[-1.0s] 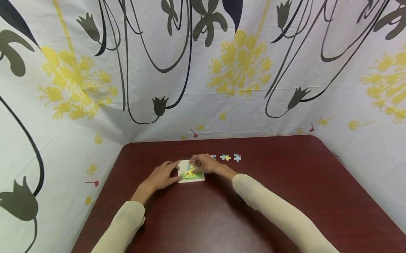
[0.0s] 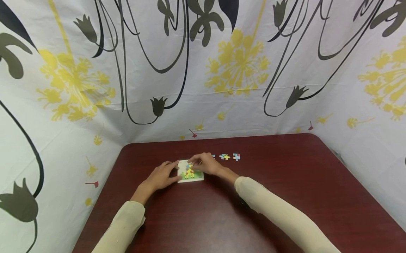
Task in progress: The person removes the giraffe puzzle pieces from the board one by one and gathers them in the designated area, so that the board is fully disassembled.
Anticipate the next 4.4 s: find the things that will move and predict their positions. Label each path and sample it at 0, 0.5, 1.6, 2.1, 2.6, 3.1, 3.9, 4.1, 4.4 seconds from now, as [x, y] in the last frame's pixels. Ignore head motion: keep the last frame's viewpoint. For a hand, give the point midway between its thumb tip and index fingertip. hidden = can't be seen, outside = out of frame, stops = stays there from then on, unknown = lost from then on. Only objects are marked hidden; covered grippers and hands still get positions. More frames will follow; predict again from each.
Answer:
yellow giraffe-body puzzle piece: [190, 169] [194, 167] [224, 167] stops
right hand: [193, 166] [198, 161] [229, 161] [230, 163] [229, 162] [214, 163] [198, 170] stops

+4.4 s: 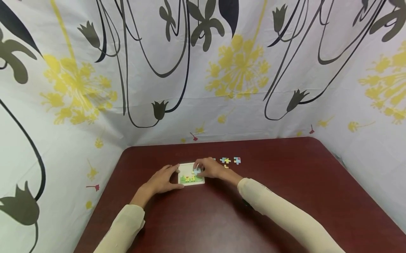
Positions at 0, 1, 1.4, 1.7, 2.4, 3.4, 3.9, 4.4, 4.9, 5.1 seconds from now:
light blue puzzle piece: [197, 171] [201, 166] [212, 162] [222, 162] [234, 167] hidden hidden [235, 168] stops
right hand: [199, 173] [205, 166] [217, 162] [227, 161] [238, 167] [226, 166] [211, 170] [197, 173] [189, 176] [188, 177]

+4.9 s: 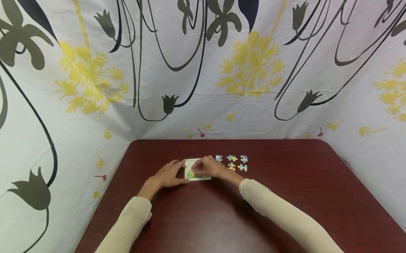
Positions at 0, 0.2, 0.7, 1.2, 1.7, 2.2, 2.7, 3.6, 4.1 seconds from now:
green and yellow corner puzzle piece: [190, 175] [190, 175] [190, 174] [190, 174] [193, 173] [208, 171] [220, 172] [222, 175] [222, 176]
right hand: [197, 173] [196, 173] [196, 173] [195, 172] [198, 169] [212, 167] [224, 169] [225, 171] [214, 171]

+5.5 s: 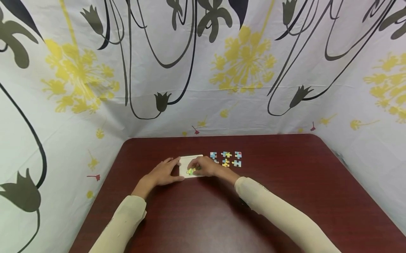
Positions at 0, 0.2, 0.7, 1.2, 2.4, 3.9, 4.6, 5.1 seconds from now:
yellow and green giraffe-legs puzzle piece: [192, 171] [191, 171] [192, 171] [191, 172] [222, 164] [226, 174] stops
right hand: [194, 172] [194, 172] [193, 171] [194, 171] [225, 164] [225, 170] [207, 169] [202, 172]

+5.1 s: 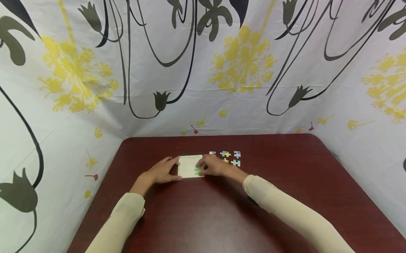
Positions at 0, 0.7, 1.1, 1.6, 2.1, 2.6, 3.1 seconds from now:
green corner puzzle piece: [199, 170] [199, 170] [199, 169] [199, 169] [207, 167] [227, 164] [236, 168]
right hand: [201, 171] [202, 172] [201, 172] [201, 172] [210, 167] [229, 164] [239, 168]

